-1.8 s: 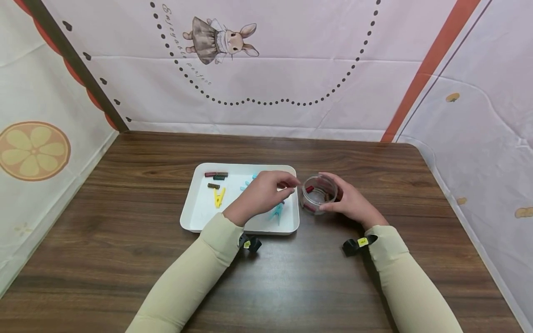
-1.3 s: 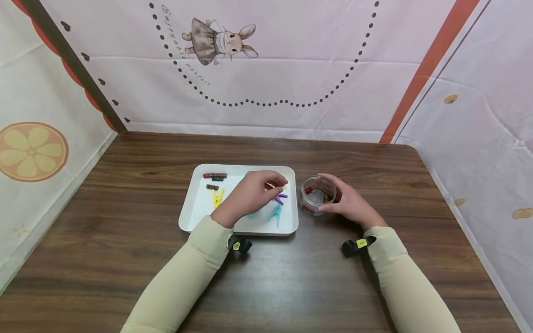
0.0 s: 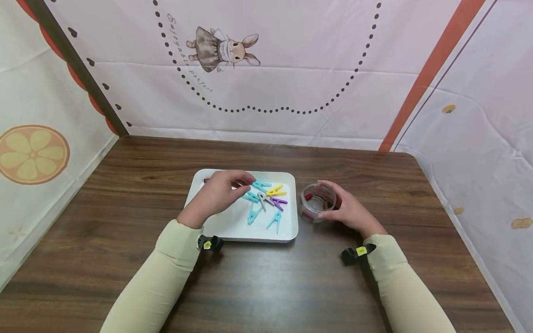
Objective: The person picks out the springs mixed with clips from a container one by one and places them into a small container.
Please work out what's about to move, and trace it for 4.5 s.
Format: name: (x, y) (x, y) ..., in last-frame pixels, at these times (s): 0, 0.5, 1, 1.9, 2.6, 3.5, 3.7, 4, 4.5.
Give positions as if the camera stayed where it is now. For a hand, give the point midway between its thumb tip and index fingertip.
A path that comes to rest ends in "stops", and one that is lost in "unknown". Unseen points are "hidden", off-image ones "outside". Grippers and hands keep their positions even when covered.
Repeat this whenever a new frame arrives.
left hand: (248, 187) (237, 183) (228, 181) (219, 185) (213, 190) stops

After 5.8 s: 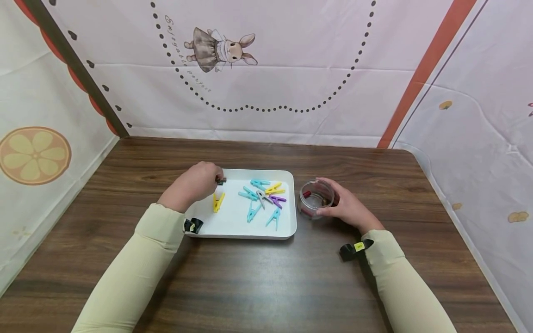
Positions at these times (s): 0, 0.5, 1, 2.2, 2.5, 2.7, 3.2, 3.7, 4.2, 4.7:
olive-brown spring: (217, 179) (223, 178) (227, 178) (238, 182) (242, 181) (244, 181) (249, 181) (258, 182) (263, 182) (267, 183)
left hand: (214, 183) (219, 181) (224, 180) (237, 184) (242, 184) (243, 184) (247, 183) (258, 185) (262, 184) (266, 185)

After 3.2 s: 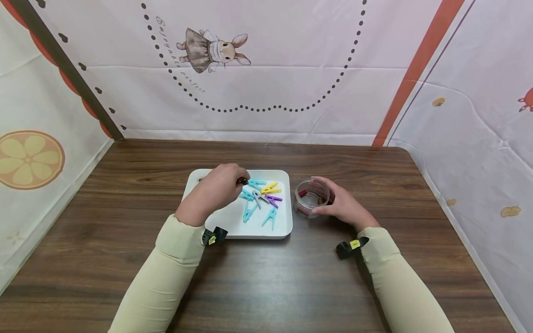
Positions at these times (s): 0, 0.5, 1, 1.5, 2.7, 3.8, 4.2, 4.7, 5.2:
olive-brown spring: (243, 181) (252, 182) (257, 182) (261, 183) (272, 183) (282, 186) (285, 187) (290, 186) (295, 186)
left hand: (242, 183) (252, 185) (257, 184) (261, 185) (271, 186) (280, 191) (285, 191) (289, 190) (294, 188)

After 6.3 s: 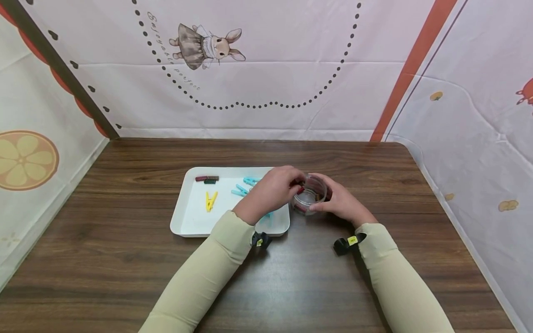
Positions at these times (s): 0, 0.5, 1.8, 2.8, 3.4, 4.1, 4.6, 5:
olive-brown spring: (300, 183) (303, 185) (308, 197) stops
left hand: (301, 185) (303, 188) (302, 187) (301, 187) (297, 186) (295, 185) (291, 185) (289, 185)

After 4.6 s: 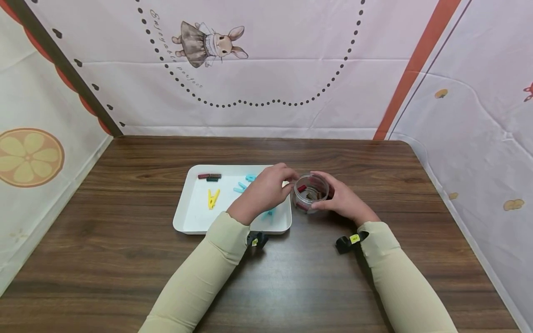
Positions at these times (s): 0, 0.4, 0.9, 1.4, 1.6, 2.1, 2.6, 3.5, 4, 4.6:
left hand: (293, 183) (291, 184) (288, 184) (282, 184) (280, 181) (276, 179) (272, 177) (272, 181) (262, 179) (253, 178)

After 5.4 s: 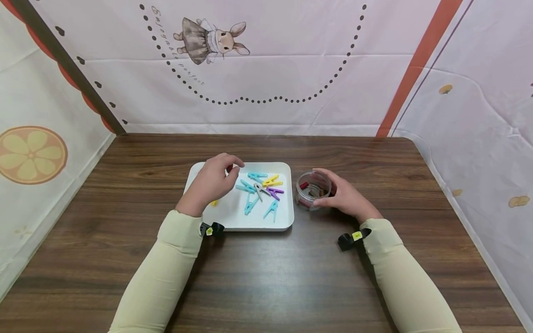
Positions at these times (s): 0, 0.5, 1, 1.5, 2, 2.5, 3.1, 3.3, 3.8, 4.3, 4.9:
left hand: (237, 169) (232, 170) (227, 171) (222, 172) (216, 171) (212, 172) (214, 174) stops

